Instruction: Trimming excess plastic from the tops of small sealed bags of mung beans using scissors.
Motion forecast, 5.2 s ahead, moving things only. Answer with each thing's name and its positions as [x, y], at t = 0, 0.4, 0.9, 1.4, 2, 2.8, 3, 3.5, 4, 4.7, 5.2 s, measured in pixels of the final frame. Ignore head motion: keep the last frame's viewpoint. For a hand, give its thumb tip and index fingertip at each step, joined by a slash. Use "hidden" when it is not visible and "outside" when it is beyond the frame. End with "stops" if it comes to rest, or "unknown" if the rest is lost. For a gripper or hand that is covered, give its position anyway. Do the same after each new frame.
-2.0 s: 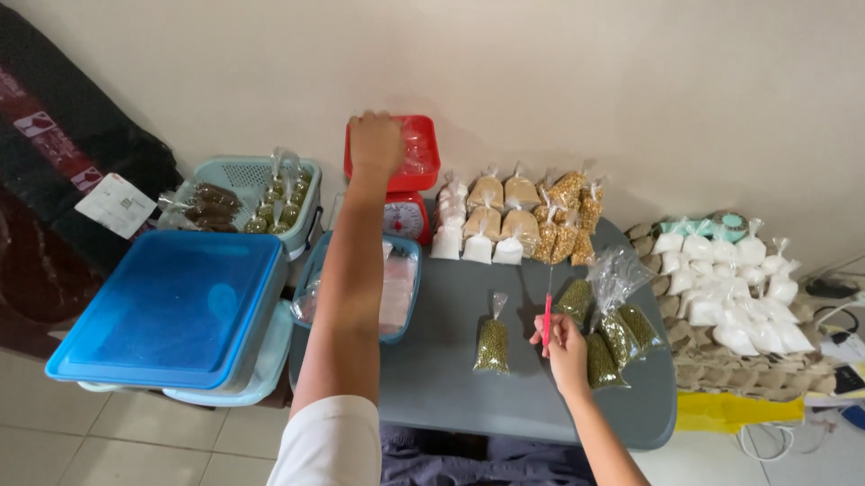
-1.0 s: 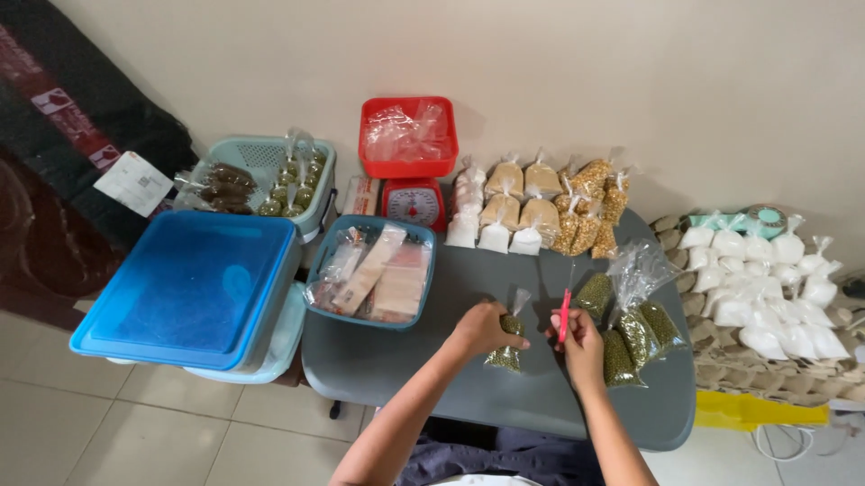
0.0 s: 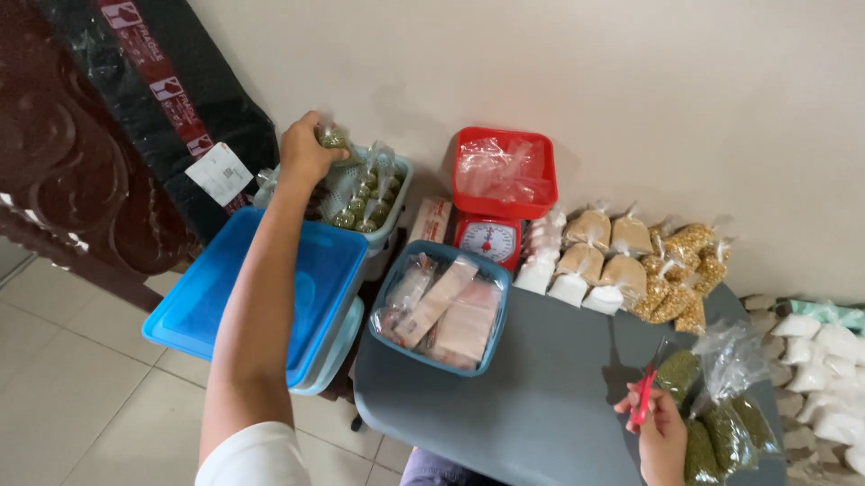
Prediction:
red-handled scissors: [646, 387] [648, 398] [660, 405] [652, 404] [633, 381] [608, 377] [611, 378] [656, 381] [652, 385] [655, 387] [658, 390]
small bag of mung beans: [334, 142] [332, 153] [342, 168] [341, 170] [356, 172] stops
small bag of mung beans: [726, 436] [726, 436] [726, 436] [726, 436] [726, 436] [722, 436] [736, 434] [583, 388] [585, 389] [581, 381] [576, 388]
left hand: [348, 155]/[329, 128] [335, 159]/[327, 135] [336, 176]/[329, 149] [327, 188]/[323, 171] [394, 206]/[392, 187] [772, 450]/[727, 390] [786, 449]/[765, 388] [607, 407]/[601, 343] [610, 425]/[599, 371] [593, 406]/[583, 370] [588, 411]/[563, 387]
right hand: [641, 396]/[632, 395] [644, 402]/[634, 395] [631, 402]/[630, 396] [635, 413]/[635, 406] [625, 395]/[626, 386] [605, 390]/[612, 378] [612, 391]/[615, 380] [647, 395]/[643, 391] [639, 395]/[639, 390] [644, 399]/[640, 397] [645, 402]/[644, 397]

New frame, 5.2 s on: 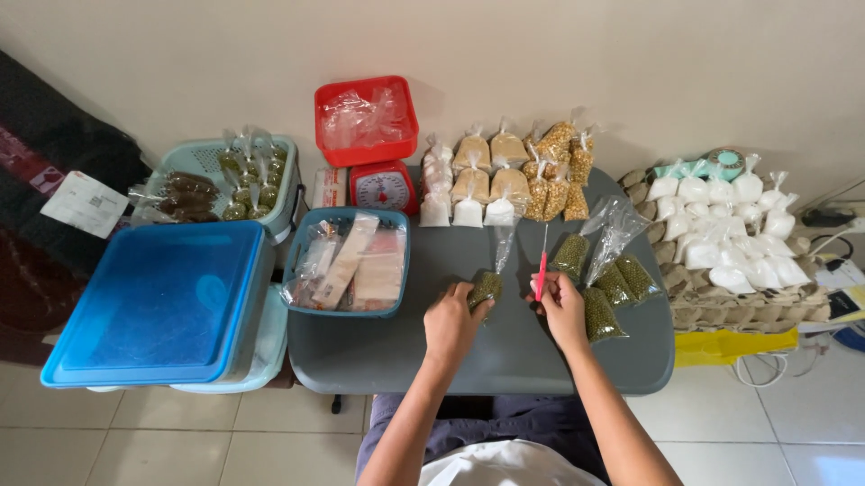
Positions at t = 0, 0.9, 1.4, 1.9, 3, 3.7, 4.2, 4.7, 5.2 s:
red-handled scissors: [542, 269] [538, 270] [537, 270] [529, 267] [515, 199] [547, 238] [530, 263] stops
small bag of mung beans: [484, 292] [476, 294] [479, 302] [481, 307] [488, 310] stops
left hand: [492, 305]/[470, 293] [503, 302]/[488, 268] [477, 281]/[462, 270] [495, 276]/[493, 273] [495, 275]/[488, 274] [486, 270]/[498, 257] [483, 266]/[504, 246] stops
right hand: [534, 281]/[534, 278] [531, 282]/[530, 277] [528, 284]/[529, 278] [509, 281]/[518, 271] [491, 212]/[506, 205] [557, 249]/[556, 241] [543, 272]/[538, 272] stops

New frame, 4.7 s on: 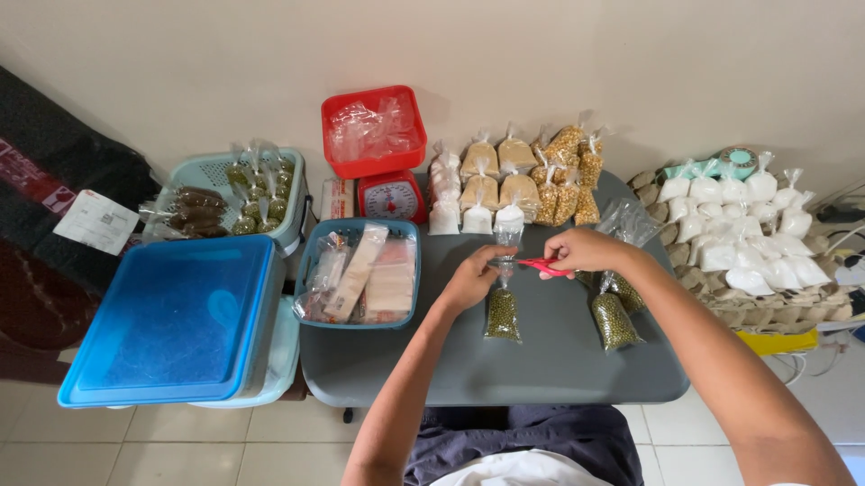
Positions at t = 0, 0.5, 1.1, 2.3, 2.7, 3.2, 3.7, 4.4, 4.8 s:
red-handled scissors: [537, 263] [537, 263] [525, 257] [540, 246] stops
small bag of mung beans: [501, 313] [501, 312] [502, 307] [502, 307] [503, 304] [498, 295] [495, 297] [488, 293] [494, 288]
clear plastic offcut: hidden [506, 232] [448, 186] hidden hidden hidden hidden hidden hidden
left hand: [497, 270]/[516, 249] [494, 269]/[514, 247] [463, 211]/[470, 204] [443, 155]/[444, 144] [530, 319]/[515, 278] [510, 308]/[495, 281] [496, 289]/[484, 264] [516, 303]/[469, 279] [507, 305]/[483, 272]
right hand: [548, 271]/[543, 270] [552, 272]/[545, 273] [535, 272]/[530, 259] stops

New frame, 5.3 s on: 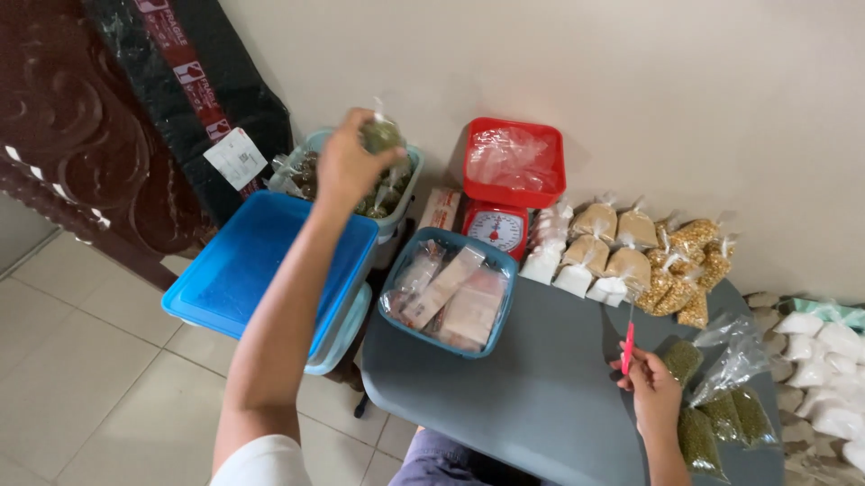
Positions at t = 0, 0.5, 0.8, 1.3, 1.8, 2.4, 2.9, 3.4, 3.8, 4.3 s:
red-handled scissors: [629, 340] [631, 345] [634, 351] [633, 349] [629, 343] [617, 339] [718, 399] [730, 432] [682, 413] [654, 392]
small bag of mung beans: [380, 136] [337, 146] [346, 159] [353, 167] stops
small bag of mung beans: [680, 362] [680, 362] [680, 362] [680, 362] [680, 362] [680, 362] [680, 362] [640, 360] [575, 372] [574, 371]
left hand: [404, 156]/[379, 124] [344, 159]/[329, 134] [348, 174]/[343, 145] [343, 184]/[344, 169] [341, 181]/[335, 159] [467, 228]/[477, 224] [658, 363]/[667, 352] [650, 375]/[661, 352] [597, 392]/[595, 357] [602, 407]/[597, 360]
right hand: [629, 361]/[622, 346] [633, 355]/[626, 351] [634, 365]/[631, 356] [633, 364]/[628, 356] [632, 357]/[624, 348] [620, 359]/[622, 344] [700, 403]/[703, 391] [719, 441]/[719, 427] [678, 422]/[679, 411] [641, 402]/[639, 393]

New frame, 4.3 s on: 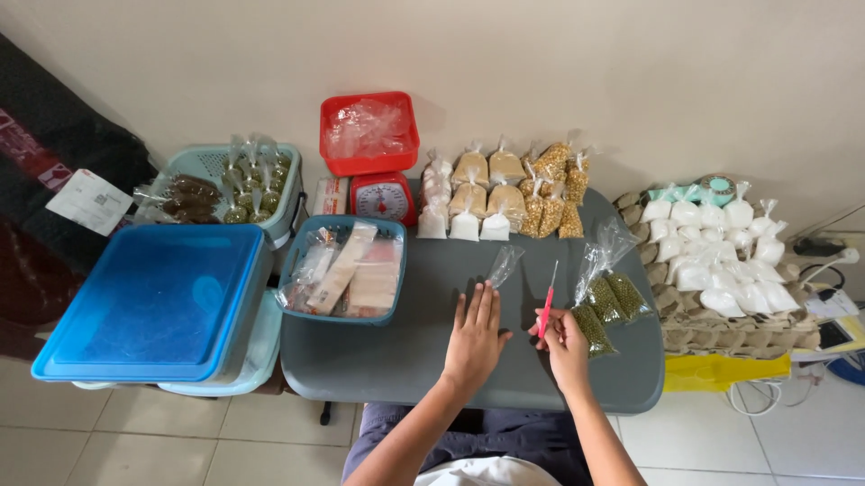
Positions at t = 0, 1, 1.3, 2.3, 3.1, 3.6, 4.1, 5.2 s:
red-handled scissors: [547, 306] [551, 309] [550, 310] [511, 291] [508, 242] [538, 257] [530, 308] [523, 299]
small bag of mung beans: [480, 311] [479, 314] [478, 318] [477, 340] stops
left hand: [510, 333]/[496, 294] [514, 323]/[500, 292] [501, 328]/[495, 300] [490, 309]/[475, 299] [494, 311]/[482, 305] [479, 310]/[493, 295] [475, 303]/[496, 282] [477, 304]/[495, 284]
right hand: [540, 318]/[537, 311] [544, 321]/[541, 316] [543, 322]/[541, 315] [494, 305]/[505, 293] [486, 252]/[501, 243] [544, 270]/[543, 264] [543, 317]/[539, 315] [536, 306]/[531, 308]

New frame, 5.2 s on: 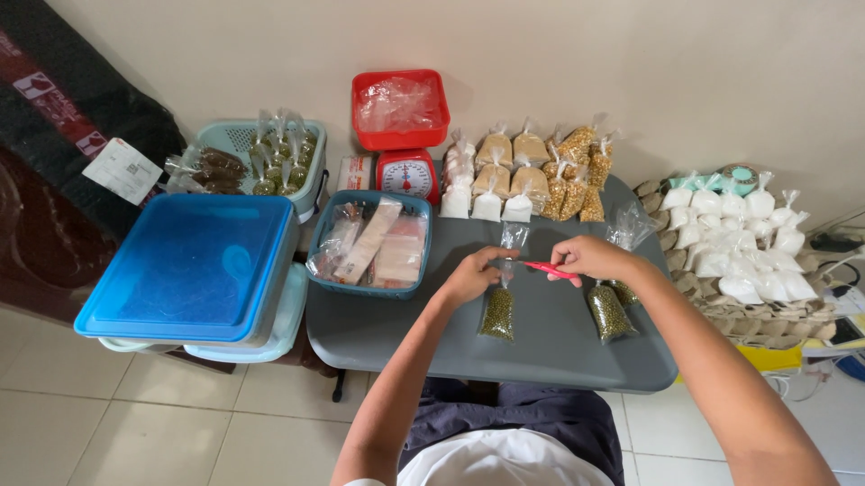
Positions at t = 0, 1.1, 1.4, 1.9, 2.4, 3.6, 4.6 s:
red-handled scissors: [543, 267] [549, 259] [552, 257] [558, 258] [559, 256] [555, 252] [553, 251]
small bag of mung beans: [497, 312] [505, 302] [505, 302] [512, 297] [502, 272] [502, 270] [384, 152]
clear plastic offcut: [512, 239] [398, 96] hidden hidden hidden hidden hidden
left hand: [496, 272]/[516, 253] [403, 103]/[398, 109] [423, 86]/[416, 70] [536, 321]/[504, 286] [504, 276]/[496, 244] [520, 268]/[495, 245] [414, 177]/[394, 146]
right hand: [556, 274]/[550, 276] [551, 271]/[545, 263] [551, 269]/[546, 265] [550, 266]/[550, 263] [551, 264]/[551, 263] [551, 263]/[549, 258] [549, 263]/[547, 257]

